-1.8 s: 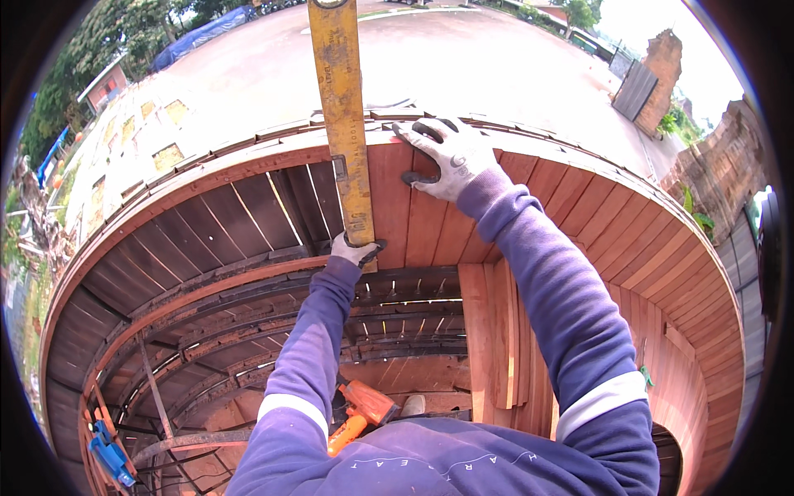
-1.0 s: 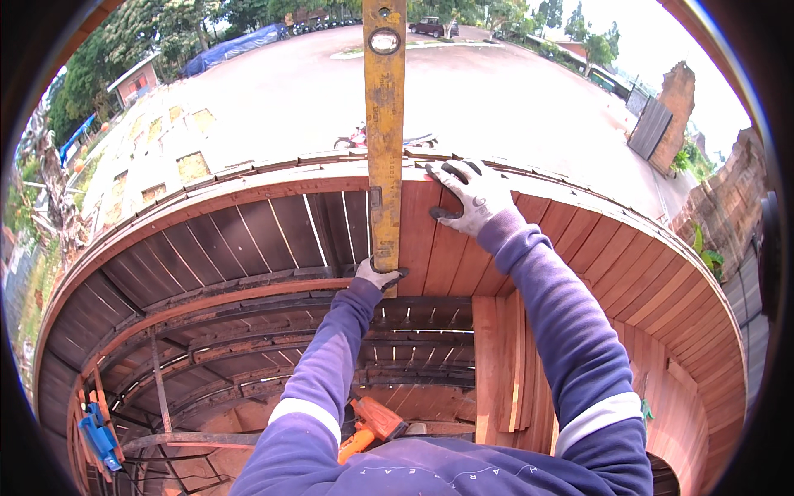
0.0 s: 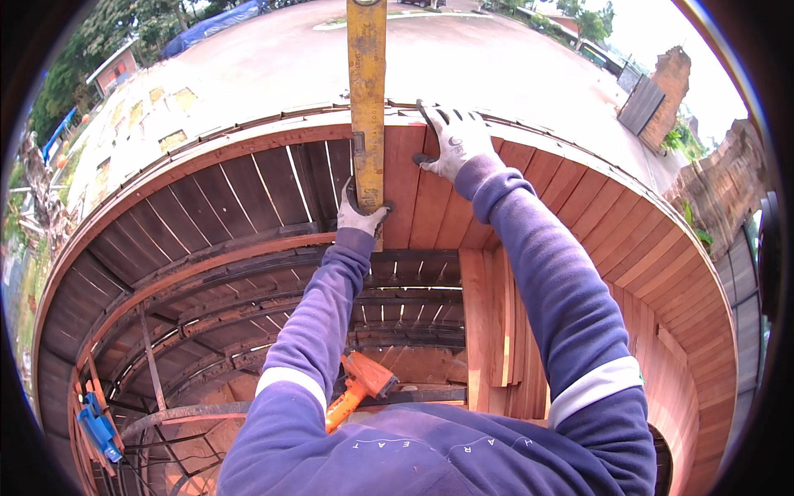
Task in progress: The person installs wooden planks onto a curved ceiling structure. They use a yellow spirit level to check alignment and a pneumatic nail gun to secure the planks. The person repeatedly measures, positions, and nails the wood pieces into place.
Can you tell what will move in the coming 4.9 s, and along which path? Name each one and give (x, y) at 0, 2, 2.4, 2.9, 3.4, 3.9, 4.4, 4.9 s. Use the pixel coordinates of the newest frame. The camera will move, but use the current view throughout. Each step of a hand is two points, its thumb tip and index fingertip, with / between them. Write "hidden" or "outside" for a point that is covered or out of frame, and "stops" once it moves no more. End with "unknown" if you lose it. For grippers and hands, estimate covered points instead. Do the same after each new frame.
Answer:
yellow spirit level: (367, 118) (210, 328) stops
orange pneumatic nail gun: (360, 384) (365, 372) (350, 379) (307, 325) (396, 208) (399, 192) (388, 194) (382, 237)
left hand: (388, 205)/(359, 179) (345, 412)/(319, 370) (351, 404)/(327, 367) (312, 344)/(307, 297) (379, 234)/(380, 188) (391, 225)/(387, 176) (380, 221)/(376, 180) (371, 266)/(369, 220)
right hand: (422, 155)/(427, 101) (399, 157)/(404, 99) (414, 151)/(418, 97) (417, 155)/(426, 96) (418, 158)/(429, 98) (421, 156)/(433, 99) stops

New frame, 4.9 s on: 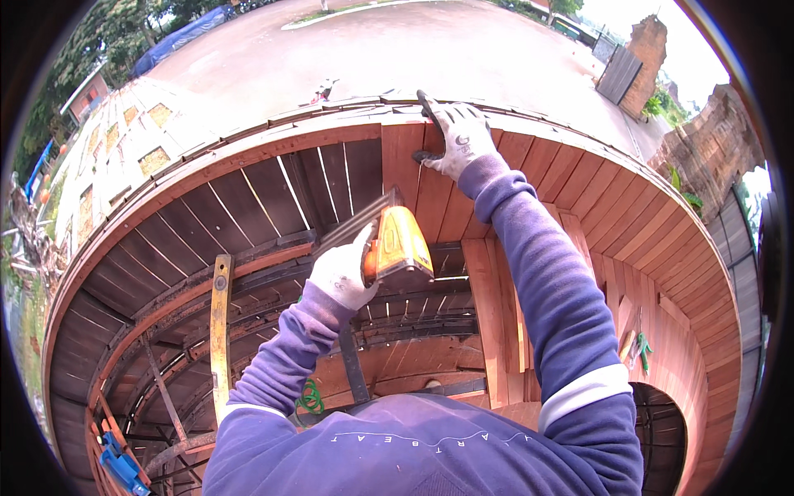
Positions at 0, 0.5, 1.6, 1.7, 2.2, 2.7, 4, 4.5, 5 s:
orange pneumatic nail gun: (390, 243) (399, 275) (389, 280) (385, 281) (384, 281) (389, 343) (174, 421) (183, 409) (181, 415)
left hand: (379, 272)/(372, 225) (387, 295)/(390, 264) (375, 300)/(376, 268) (371, 299)/(370, 270) (368, 297)/(370, 269) (380, 373)/(374, 337) (189, 431)/(159, 419) (199, 423)/(174, 407) (184, 433)/(163, 422)
right hand: (421, 154)/(426, 91) (417, 149)/(418, 91) (418, 151)/(418, 91) (418, 149)/(419, 91) (416, 151)/(420, 92) (422, 146)/(417, 85) (326, 413)/(312, 385) (366, 446)/(370, 423) (454, 411)/(467, 395)

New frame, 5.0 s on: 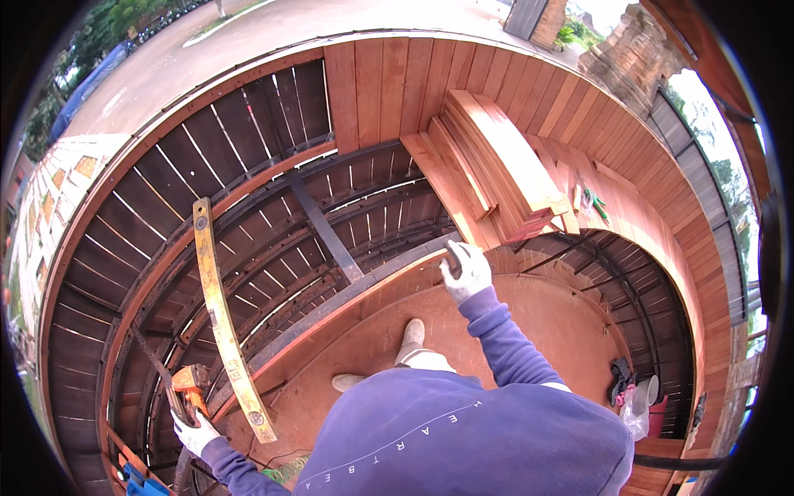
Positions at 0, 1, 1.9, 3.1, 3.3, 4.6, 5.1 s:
short reddish wooden plank: hidden (449, 168) (420, 206) (360, 141) (330, 139) (421, 207) (362, 160)
left hand: (193, 412)/(170, 408) (336, 310)/(320, 291) (419, 220)/(417, 223) (337, 180)/(331, 169) (330, 168)/(323, 160) (382, 217)/(380, 188) (354, 165)/(360, 169)
right hand: (444, 264)/(449, 244) (463, 215)/(473, 198) (426, 283)/(417, 262) (411, 186)/(406, 168) (408, 251)/(408, 234) (460, 193)/(448, 178) (439, 185)/(433, 175)

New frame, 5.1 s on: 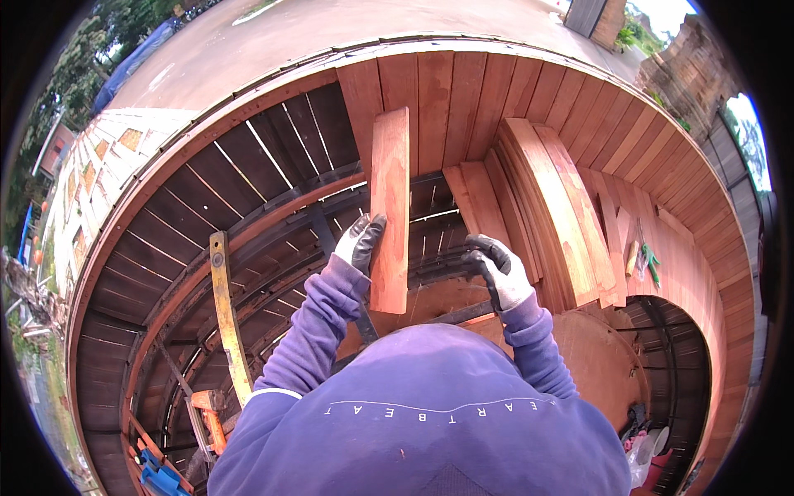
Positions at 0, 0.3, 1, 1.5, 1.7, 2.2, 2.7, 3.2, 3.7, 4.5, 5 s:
yellow spirit level: (228, 325) (228, 325) (228, 325) (228, 325) (228, 325) (228, 325) (228, 325) (228, 325) (228, 325) (240, 351) (198, 297)
short reddish wooden plank: (390, 211) (364, 189) (331, 128) (334, 125) (334, 126) (334, 125) (334, 124) (333, 125) (333, 128) (335, 135) (335, 135)
left hand: (379, 220)/(387, 220) (367, 217)/(370, 209) (333, 165)/(330, 152) (336, 164)/(335, 149) (331, 165)/(333, 150) (334, 163)/(334, 148) (335, 163)/(335, 149) (331, 165)/(333, 148) (334, 164)/(334, 151) (252, 269)/(225, 264) (222, 324)/(211, 320)
right hand: (477, 254)/(473, 237) (447, 295)/(449, 277) (440, 310)/(447, 288) (442, 311)/(447, 289) (441, 310)/(448, 289) (439, 310)/(447, 289) (439, 310)/(447, 289) (441, 309)/(448, 288) (440, 309)/(448, 288) (448, 303)/(452, 282) (381, 110)/(379, 79)

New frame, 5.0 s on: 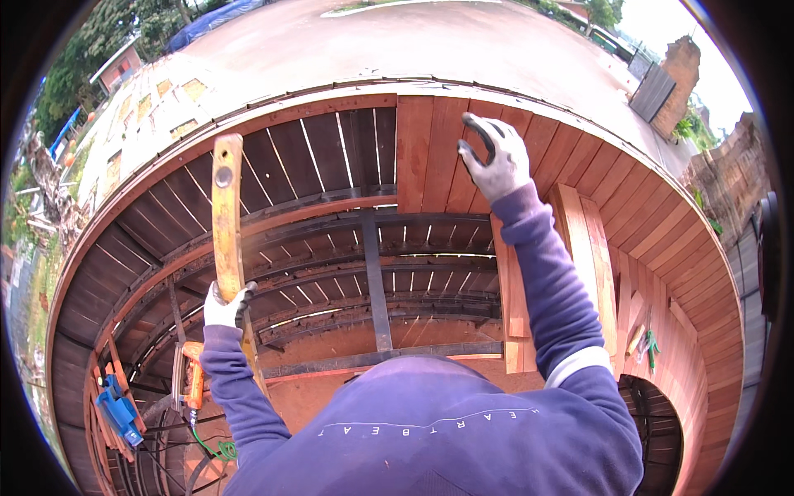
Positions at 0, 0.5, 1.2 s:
yellow spirit level: (228, 254) (295, 104) (375, 84)
left hand: (247, 286)/(236, 279) (323, 114)/(303, 103) (381, 148)/(375, 138)
right hand: (462, 145)/(468, 119) (424, 112)/(421, 87) (424, 114)/(420, 90)

